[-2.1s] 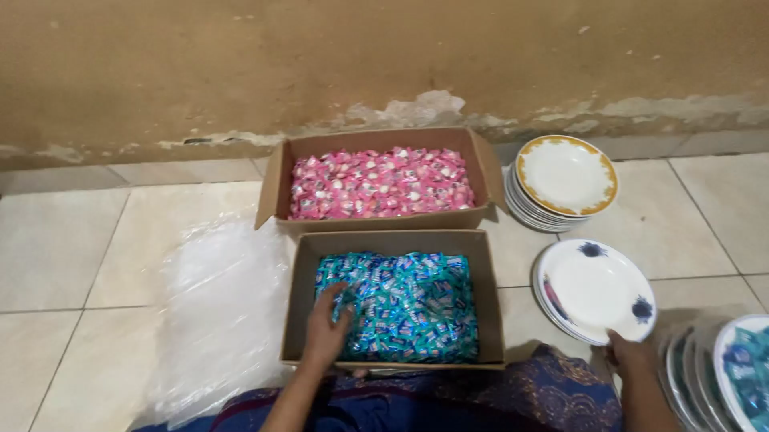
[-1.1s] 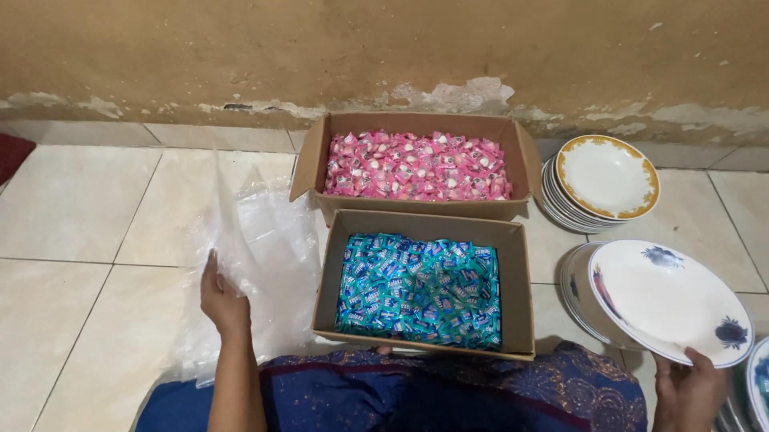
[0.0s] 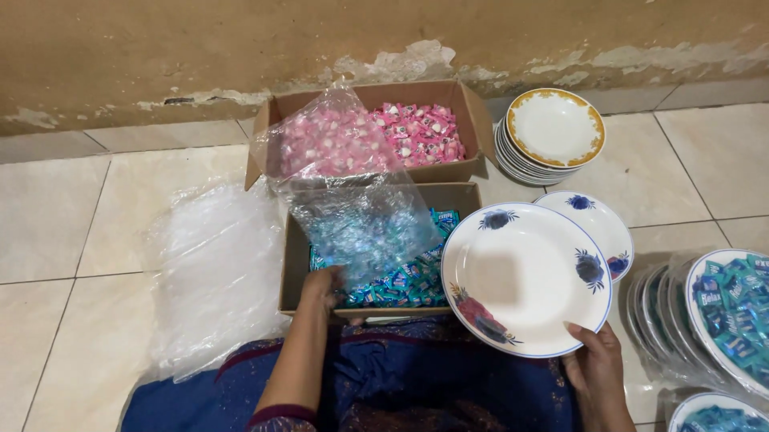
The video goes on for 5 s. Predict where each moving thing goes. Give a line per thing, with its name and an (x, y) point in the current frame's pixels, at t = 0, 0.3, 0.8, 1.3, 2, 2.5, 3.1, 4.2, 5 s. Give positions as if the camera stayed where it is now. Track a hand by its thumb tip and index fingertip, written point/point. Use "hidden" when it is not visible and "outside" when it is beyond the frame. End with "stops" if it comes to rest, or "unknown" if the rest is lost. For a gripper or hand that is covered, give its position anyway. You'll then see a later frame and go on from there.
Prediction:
white floral plate with blue rim: (526, 280) (524, 291) (510, 308) (470, 316) (439, 284) (437, 312) (427, 313) (418, 272) (403, 273)
clear plastic bag: (346, 192) (364, 191) (378, 205) (381, 215) (347, 238) (351, 227) (393, 224) (414, 304) (405, 308)
left hand: (339, 268)/(341, 267) (360, 255)/(356, 251) (389, 249)/(387, 245) (377, 254)/(381, 256) (403, 311)/(407, 301) (380, 329)/(388, 319) (378, 322)/(383, 312) (375, 319)/(382, 308) (354, 354)/(357, 338)
right hand: (568, 325)/(576, 300) (569, 336)/(574, 309) (559, 350)/(564, 325) (525, 354)/(519, 333) (472, 323)/(480, 305) (509, 284)/(502, 254) (493, 292)/(509, 297) (444, 330)/(454, 333) (485, 313)/(490, 311)

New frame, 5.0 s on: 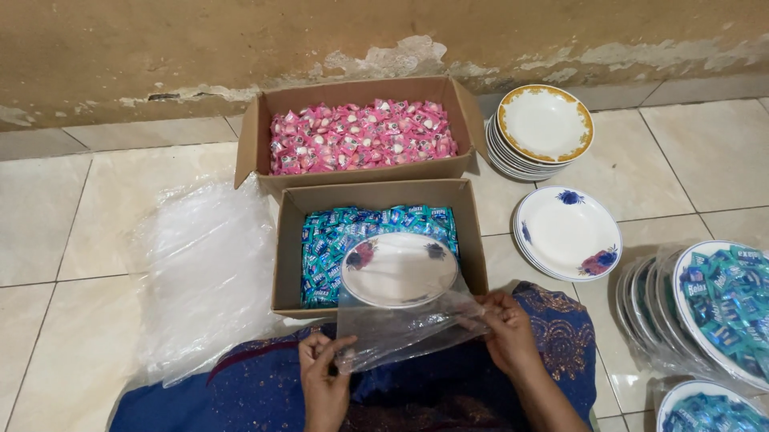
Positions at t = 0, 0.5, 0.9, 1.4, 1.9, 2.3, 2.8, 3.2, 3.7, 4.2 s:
white floral plate with blue rim: (399, 270) (407, 273) (398, 277) (411, 274) (410, 275) (416, 275) (409, 277) (415, 272) stops
clear plastic bag: (402, 306) (407, 307) (408, 309) (410, 298) (415, 307) (416, 296) (414, 297) (412, 286) (412, 290) (412, 280)
left hand: (351, 353)/(354, 337) (331, 343)/(335, 337) (373, 357)/(382, 360) (337, 311)/(340, 309) (377, 356)/(371, 353) (343, 309)/(345, 310) (382, 345)/(378, 327) (346, 301)/(346, 291) (361, 313)/(366, 314) (342, 270)/(343, 290)
right hand: (481, 308)/(486, 307) (466, 355)/(470, 354) (491, 304)/(492, 307) (455, 335)/(464, 321) (495, 302)/(493, 303) (473, 307)/(477, 321) (482, 285)/(484, 287) (458, 309)/(467, 291) (475, 285)/(476, 282) (477, 255)/(472, 260)

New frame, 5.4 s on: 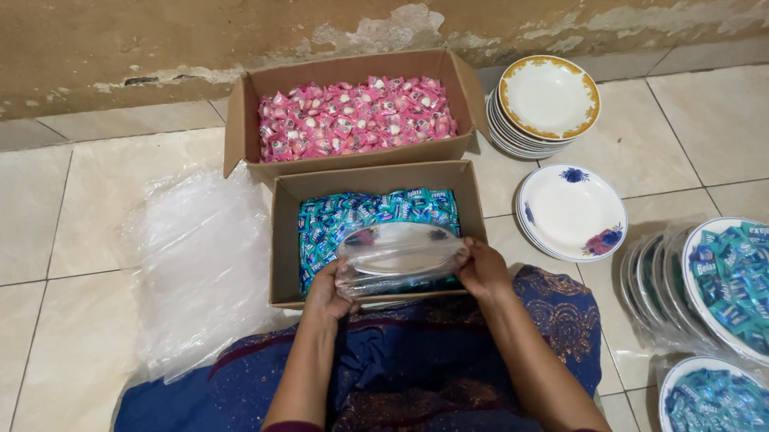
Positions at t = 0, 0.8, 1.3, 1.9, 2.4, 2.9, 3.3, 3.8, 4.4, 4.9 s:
white floral plate with blue rim: (400, 251) (401, 251) (399, 246) (400, 246) (400, 252) (395, 242) (396, 238) (398, 244) (399, 259) (390, 239)
clear plastic bag: (400, 258) (401, 254) (399, 250) (400, 249) (400, 253) (395, 251) (396, 243) (398, 247) (399, 265) (390, 244)
left hand: (347, 260)/(347, 268) (338, 258)/(336, 255) (330, 247)/(339, 252) (363, 252)/(350, 248) (356, 278)/(350, 266) (340, 262)/(339, 257) (347, 247)/(339, 237) (338, 239)/(346, 251) (333, 271)/(333, 261) (332, 235)/(343, 236)
right hand: (468, 241)/(468, 241) (458, 252)/(459, 248) (462, 241)/(465, 235) (440, 249)/(454, 235) (452, 246)/(456, 239) (456, 258)/(465, 237) (454, 243)/(453, 228) (442, 224)/(443, 226) (461, 254)/(458, 242) (440, 241)/(442, 220)

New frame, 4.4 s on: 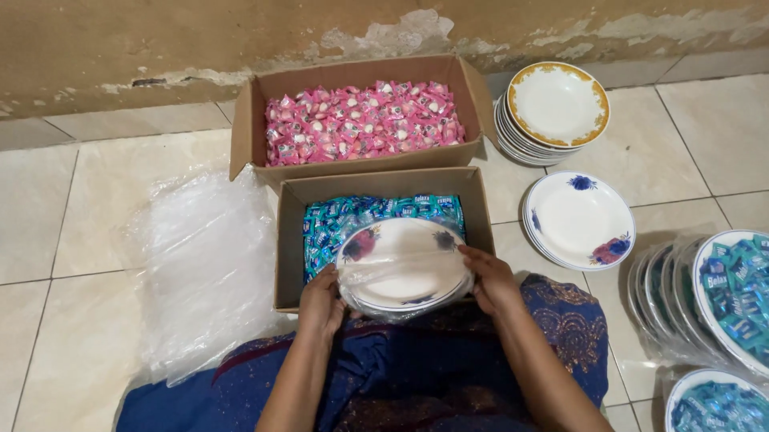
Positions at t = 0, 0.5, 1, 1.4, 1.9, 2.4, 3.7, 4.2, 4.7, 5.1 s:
white floral plate with blue rim: (402, 264) (393, 243) (396, 237) (393, 220) (394, 240) (400, 255) (388, 249) stops
clear plastic bag: (402, 270) (393, 247) (396, 244) (393, 226) (393, 247) (400, 259) (388, 256) (393, 259) stops
left hand: (337, 275)/(336, 265) (335, 238)/(346, 239) (333, 258)/(339, 253) (380, 242)/(373, 235) (376, 261)/(367, 247) (336, 301)/(342, 283) (339, 263)/(336, 259) (376, 282)/(375, 249) (344, 272)/(332, 261) (327, 282)/(327, 288)
right hand: (465, 260)/(462, 248) (444, 246)/(445, 225) (451, 241)/(448, 244) (428, 222)/(419, 224) (411, 258)/(408, 244) (436, 265)/(432, 247) (439, 250)/(440, 232) (422, 261)/(408, 240) (449, 275)/(440, 270) (459, 281)/(459, 283)

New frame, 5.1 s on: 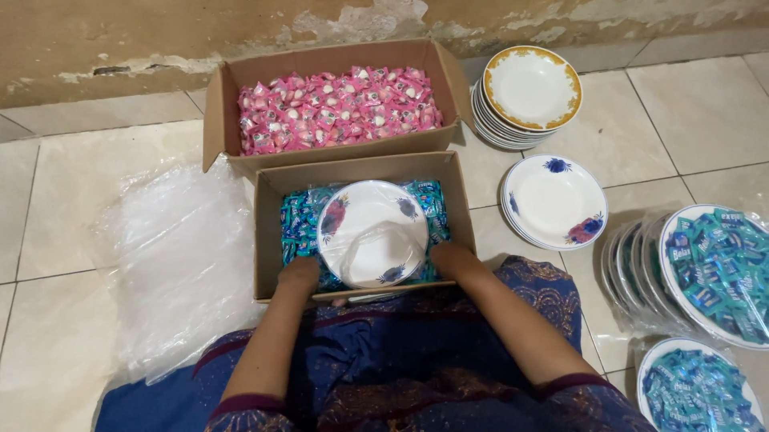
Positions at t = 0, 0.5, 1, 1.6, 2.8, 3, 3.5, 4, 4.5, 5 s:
teal wrapped candy: hidden hidden (301, 255) (359, 263) (365, 259) (365, 259) (365, 259) (365, 259) hidden hidden
small bunch of teal wrapped candies: hidden hidden (435, 242) (393, 245) stops
small bunch of teal wrapped candies: hidden hidden hidden hidden hidden hidden hidden hidden (356, 261) (376, 260)
small bunch of teal wrapped candies: hidden hidden hidden hidden hidden (423, 268) (432, 253) (432, 238) (415, 245) hidden
left hand: (311, 268)/(311, 274) (297, 266)/(299, 254) (295, 257)/(309, 252) (359, 270)/(366, 258) (323, 285)/(322, 280) (337, 289)/(332, 286) (331, 287)/(337, 284) (305, 259)/(311, 259) (351, 254)/(354, 245) (369, 259)/(380, 236)
right hand: (441, 262)/(441, 264) (435, 243)/(426, 241) (435, 230)/(426, 221) (413, 262)/(402, 236) (429, 278)/(429, 273) (431, 272)/(428, 266) (439, 254)/(436, 249) (436, 245)/(435, 235) (409, 256)/(408, 252) (413, 252)/(405, 235)

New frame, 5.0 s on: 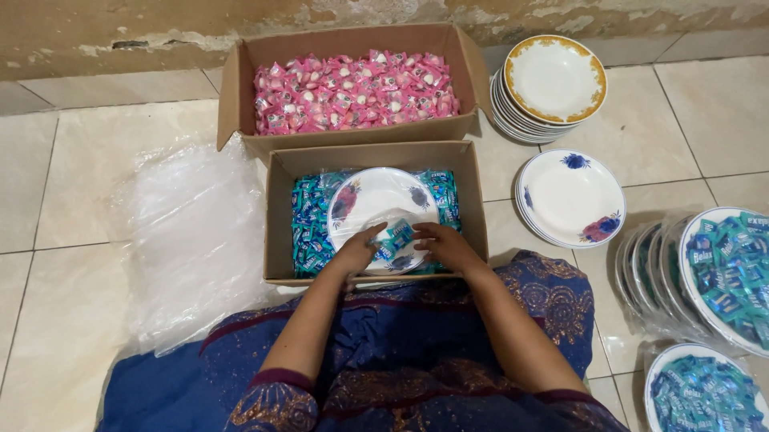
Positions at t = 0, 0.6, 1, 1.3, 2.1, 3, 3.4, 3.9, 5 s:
left hand: (376, 247)/(388, 224) (337, 279)/(335, 272) (326, 262)/(324, 266) (327, 269)/(327, 271) (365, 254)/(377, 241) (336, 254)/(330, 248) (346, 282)/(334, 275) (324, 262)/(322, 262) (367, 244)/(366, 229)
right hand: (421, 242)/(413, 224) (430, 273)/(432, 264) (444, 249)/(441, 245) (448, 241)/(440, 240) (434, 232)/(432, 228) (444, 215)/(440, 214) (439, 268)/(442, 260) (444, 247)/(448, 252) (410, 256)/(407, 243)

